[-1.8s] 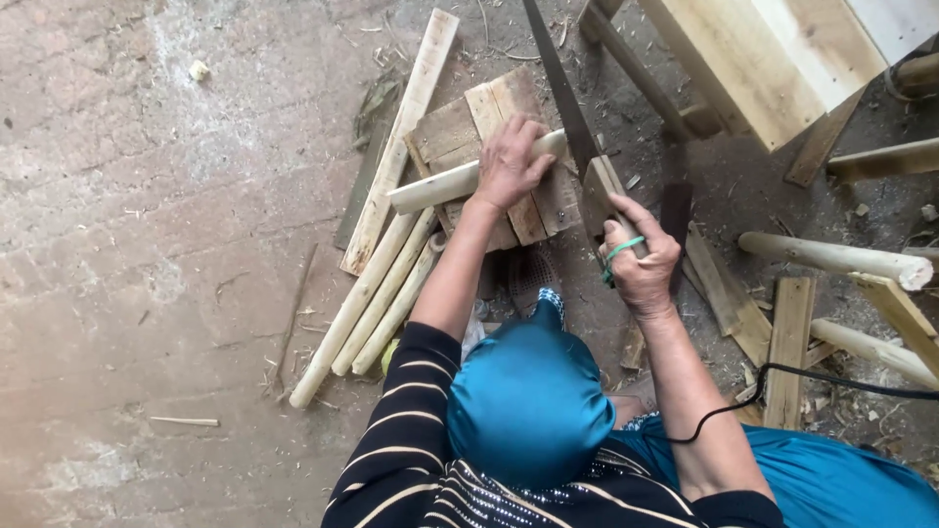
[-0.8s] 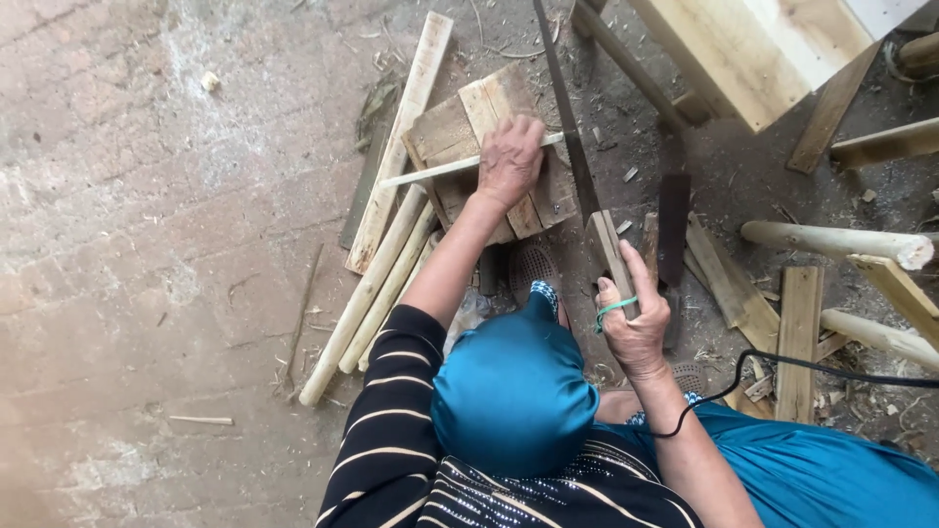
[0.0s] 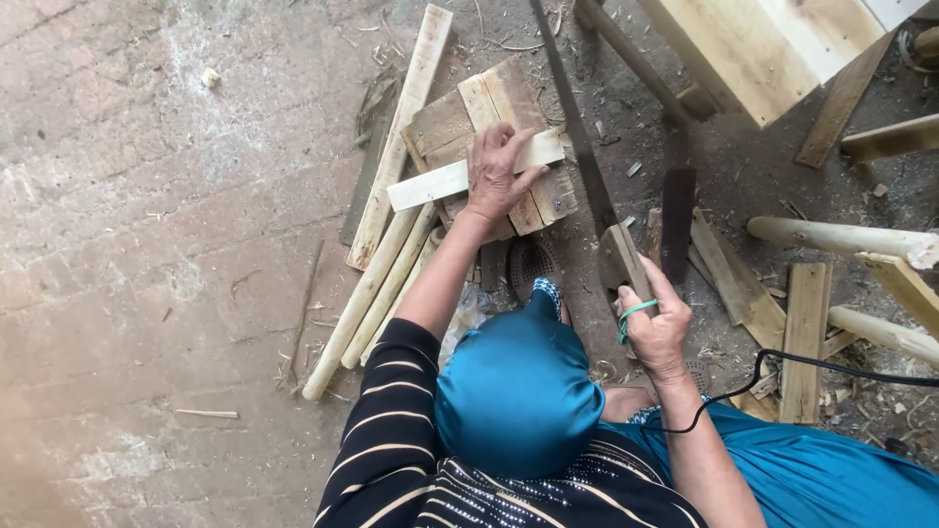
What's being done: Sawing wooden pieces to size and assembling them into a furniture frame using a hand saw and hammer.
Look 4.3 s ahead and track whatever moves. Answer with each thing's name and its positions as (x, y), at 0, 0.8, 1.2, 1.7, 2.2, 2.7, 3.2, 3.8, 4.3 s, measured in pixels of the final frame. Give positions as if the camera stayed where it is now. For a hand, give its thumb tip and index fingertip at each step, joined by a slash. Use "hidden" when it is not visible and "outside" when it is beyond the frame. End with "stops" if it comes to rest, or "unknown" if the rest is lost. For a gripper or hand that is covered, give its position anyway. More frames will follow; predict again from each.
pale half-round wooden slat: (477, 172) (479, 161) (482, 160) (478, 166) (502, 196) (510, 201) (489, 201) (471, 198) (459, 198)
hand saw with green string: (591, 176) (590, 217) (615, 217) (604, 204) (593, 183) stops
left hand: (545, 170)/(533, 133) (536, 115)/(527, 126) (538, 112)/(528, 121) (579, 137)/(559, 140) (591, 190)/(602, 154) (581, 242)/(601, 140) (554, 278)/(542, 137) (549, 270)/(501, 143) (530, 261)/(488, 139)
right hand: (626, 287)/(639, 255) (603, 304)/(617, 271) (629, 316)/(642, 285) (600, 322)/(615, 279) (621, 231)/(612, 192) (576, 255)/(569, 241) (549, 248)/(541, 232) (511, 237)/(505, 226) (489, 222)/(479, 217)

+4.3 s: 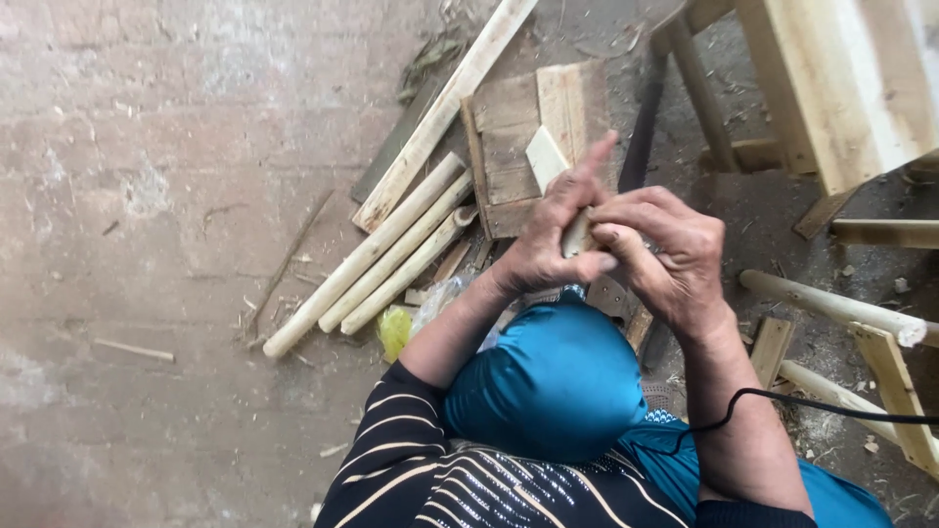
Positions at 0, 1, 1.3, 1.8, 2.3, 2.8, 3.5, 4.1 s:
pale half-round wooden slat: (562, 188) (686, 292) (691, 276) (547, 150) (532, 113) (534, 106) (523, 112) (517, 110)
hand saw with green string: (632, 176) (632, 176) (632, 176) (618, 206) (627, 217) (632, 210) (627, 240) (623, 203)
left hand: (614, 270)/(605, 135) (745, 260)/(763, 238) (725, 268)/(754, 227) (582, 144)/(598, 121) (573, 119)/(591, 76) (582, 68)/(585, 67) (591, 68)/(582, 70) (581, 66)/(579, 70)
right hand: (599, 223)/(587, 214) (740, 288)/(754, 262) (742, 268)/(738, 261) (600, 301)/(617, 286) (594, 321)/(601, 295) (592, 320)/(610, 292) (617, 344)/(648, 316) (616, 316)/(640, 279)

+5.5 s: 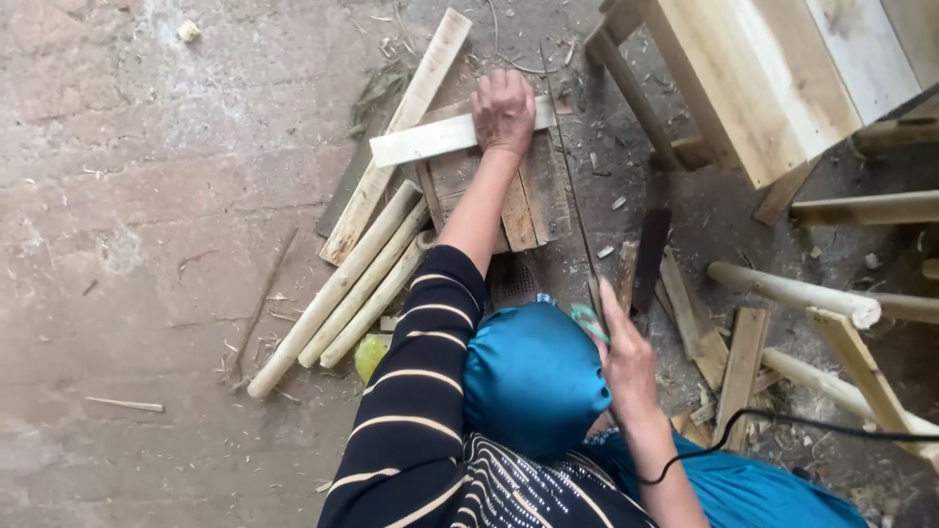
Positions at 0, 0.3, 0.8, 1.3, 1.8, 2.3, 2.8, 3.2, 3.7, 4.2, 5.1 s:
hand saw with green string: (577, 213) (566, 132) (573, 202) (584, 216) (598, 212) (604, 213) (585, 214) (590, 223) (592, 222) (590, 207) (595, 222)
left hand: (518, 83)/(516, 90) (526, 92)/(524, 95) (519, 78)/(517, 83) (519, 115)/(520, 92) (516, 103)/(524, 107) (551, 122)/(545, 104) (533, 84)/(526, 85) (526, 78)/(523, 88) (533, 86)/(525, 89) (542, 92)/(538, 98) (522, 78)/(518, 88)
right hand: (592, 332)/(605, 282) (584, 253)/(591, 201) (589, 320)/(598, 266) (615, 350)/(633, 301) (635, 349)/(667, 316) (622, 327)/(637, 296) (596, 332)/(616, 299) (609, 339)/(625, 301) (618, 343)/(630, 302) (608, 308)/(620, 267) (619, 340)/(631, 298)

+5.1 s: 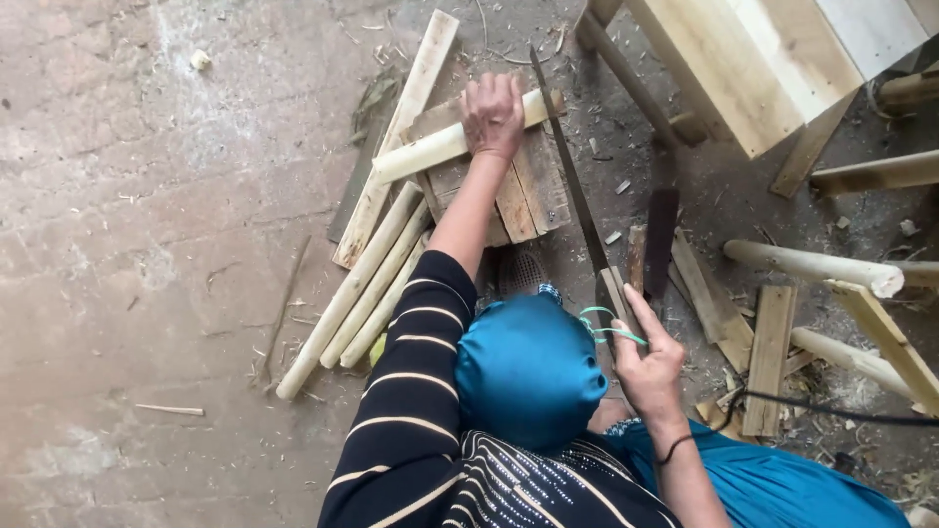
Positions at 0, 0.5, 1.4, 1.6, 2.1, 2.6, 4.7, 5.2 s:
pale half-round wooden slat: (467, 138) (465, 142) (470, 128) (470, 140) (452, 131) (559, 120) (507, 163) (505, 164)
hand saw with green string: (584, 217) (585, 220) (613, 212) (606, 214) (744, 333) outside hidden hidden
claw hammer: hidden hidden (822, 472) (822, 472) (822, 472) (822, 472) outside (716, 276)
left hand: (510, 84)/(507, 94) (505, 81)/(504, 94) (520, 139)/(502, 99) (512, 141)/(497, 107) (472, 132)/(459, 117) (556, 131)/(559, 122) (510, 181)/(486, 140) (465, 203)/(463, 165)
right hand: (618, 334)/(628, 291) (624, 326)/(631, 283) (608, 310)/(624, 284) (599, 308)/(616, 278) (775, 420)/(782, 394) outside (911, 527)/outside (658, 343)/(668, 337)

